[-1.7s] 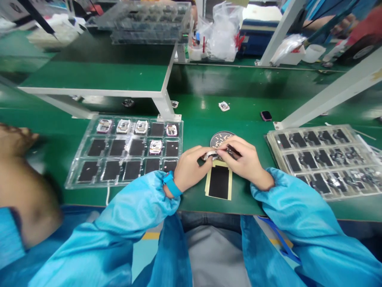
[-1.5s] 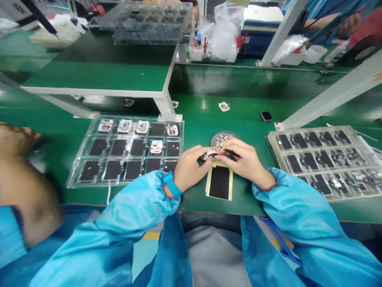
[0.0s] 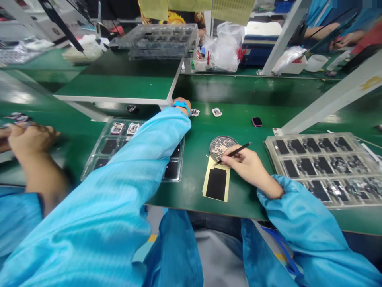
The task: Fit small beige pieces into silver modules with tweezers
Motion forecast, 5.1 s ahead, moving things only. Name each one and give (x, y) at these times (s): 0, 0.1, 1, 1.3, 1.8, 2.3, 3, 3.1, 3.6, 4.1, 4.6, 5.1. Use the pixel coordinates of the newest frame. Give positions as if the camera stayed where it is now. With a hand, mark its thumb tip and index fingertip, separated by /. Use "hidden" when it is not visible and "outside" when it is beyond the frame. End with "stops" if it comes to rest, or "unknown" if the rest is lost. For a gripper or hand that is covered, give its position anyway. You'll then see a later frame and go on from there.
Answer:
black tweezers: (235, 152) (231, 155) (230, 156) (242, 152) (248, 154) (239, 158) (240, 154) (240, 154) (237, 150) (332, 144) (370, 159) (265, 156)
silver watch module: hidden hidden (206, 143) (206, 148) (202, 151) (206, 155) (206, 153) (206, 153) (206, 148) (207, 146) (210, 152) (208, 156)
small circuit board: hidden hidden hidden hidden hidden hidden hidden hidden hidden hidden (348, 167) (248, 155)
left hand: (196, 110)/(191, 107) (194, 111)/(190, 108) (208, 138)/(208, 139) (209, 148)/(211, 146) (213, 151)/(214, 153) (211, 156)/(216, 151) (210, 155)/(216, 150) (209, 155)/(215, 149) (211, 151)/(214, 143) (213, 148)/(211, 140) (216, 152)/(213, 149) (216, 151)/(213, 153)
right hand: (223, 157)/(224, 156) (220, 160)/(221, 159) (220, 161)/(220, 161) (229, 157)/(231, 155) (233, 155)/(235, 153) (222, 158)/(221, 157) (224, 157)/(225, 154) (224, 156)/(225, 154) (224, 153)/(227, 152) (315, 144)/(311, 149) (342, 168)/(353, 166) (252, 159)/(255, 154)

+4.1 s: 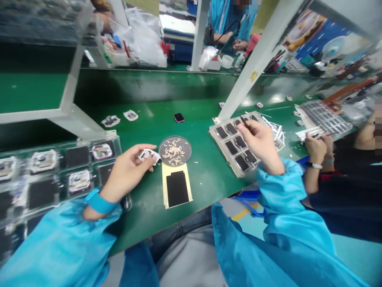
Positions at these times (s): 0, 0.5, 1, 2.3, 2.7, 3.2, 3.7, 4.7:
black tweezers: (246, 124) (266, 127) (208, 147) (181, 151) (180, 154) (181, 153) (182, 153) (181, 149)
silver watch module: (149, 157) (155, 162) (156, 167) (162, 157) stops
small circuit board: hidden (259, 136) (196, 151) (164, 161) (164, 163) (164, 161) (165, 160) (163, 158)
left hand: (160, 156)/(156, 147) (164, 159)/(162, 156) (164, 158)/(162, 161) (157, 157)/(163, 148) (159, 155)/(162, 149) (160, 157)/(163, 148) (164, 163)/(164, 149) (167, 165)/(165, 148)
right hand: (237, 126)/(237, 131) (257, 137)/(261, 134) (200, 153)/(201, 148) (165, 159)/(171, 164) (165, 164)/(171, 166) (166, 162)/(171, 165) (165, 161)/(170, 165) (167, 157)/(173, 162)

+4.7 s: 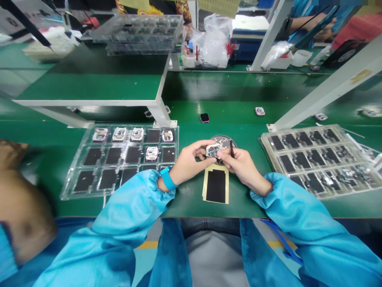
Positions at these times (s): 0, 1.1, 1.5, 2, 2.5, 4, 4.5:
black tweezers: (232, 149) (234, 148) (236, 149) (236, 148) (235, 149) (245, 160) (247, 165)
left hand: (216, 161)/(216, 143) (218, 159)/(217, 144) (218, 161)/(217, 145) (212, 151)/(217, 145) (212, 151)/(216, 144) (213, 150)/(210, 145) (216, 154)/(214, 148)
right hand: (218, 153)/(220, 159) (217, 153)/(222, 147) (219, 153)/(223, 148) (217, 155)/(224, 149) (217, 154)/(223, 149) (234, 163)/(229, 159) (228, 167)/(224, 163)

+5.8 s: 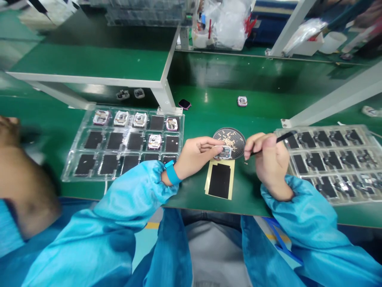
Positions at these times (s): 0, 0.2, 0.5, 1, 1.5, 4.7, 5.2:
black tweezers: (272, 143) (241, 146) (243, 145) (241, 144) (246, 144) (243, 153) (240, 154)
silver watch module: (224, 152) (224, 148) (224, 146) (222, 148) (224, 146) (179, 96) (179, 96)
right hand: (268, 138)/(254, 152) (225, 153)/(229, 143) (226, 149)/(228, 144) (223, 151)/(228, 149) (227, 149)/(231, 138) (233, 155)/(232, 151) (232, 155)/(230, 152)

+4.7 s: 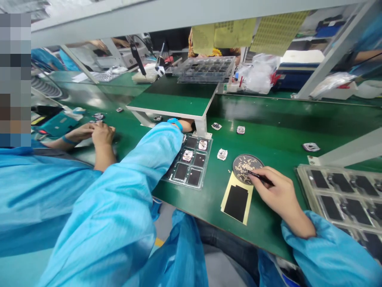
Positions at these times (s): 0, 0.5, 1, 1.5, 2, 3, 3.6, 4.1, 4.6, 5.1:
black tweezers: (261, 177) (259, 178) (267, 176) (268, 175) (279, 165) (266, 175) (275, 180) (271, 182) (274, 179) (272, 182)
silver watch module: (241, 129) (241, 129) (241, 129) (241, 129) (234, 127) (242, 179) (238, 174) stops
right hand: (252, 177)/(251, 174) (251, 178)/(249, 174) (258, 175)/(257, 175) (260, 174)/(258, 173) (272, 168)/(275, 181) (253, 181)/(254, 180) (258, 181)/(259, 178) (254, 181)/(252, 178) stops

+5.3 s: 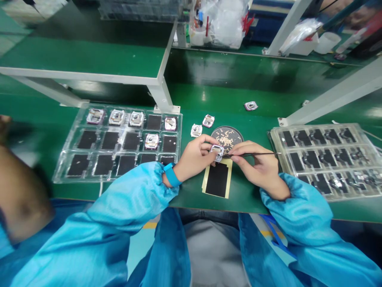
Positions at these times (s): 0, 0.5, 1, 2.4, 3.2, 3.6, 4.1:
black tweezers: (253, 154) (262, 153) (258, 159) (363, 181) (250, 153) (244, 145) (244, 144)
silver watch module: (217, 152) (218, 152) (222, 159) (221, 160) (217, 150) (219, 148) (220, 149)
small circuit board: hidden hidden hidden (339, 181) (220, 151) stops
left hand: (223, 153)/(217, 145) (224, 153)/(219, 144) (229, 158)/(224, 149) (230, 155)/(226, 153) (215, 139)/(223, 142) (219, 147)/(226, 138) (223, 156)/(227, 138)
right hand: (233, 158)/(234, 155) (240, 158)/(243, 156) (235, 158)/(237, 156) (335, 183)/(344, 185) (228, 157)/(230, 155) (226, 151)/(229, 158) (228, 150)/(230, 158)

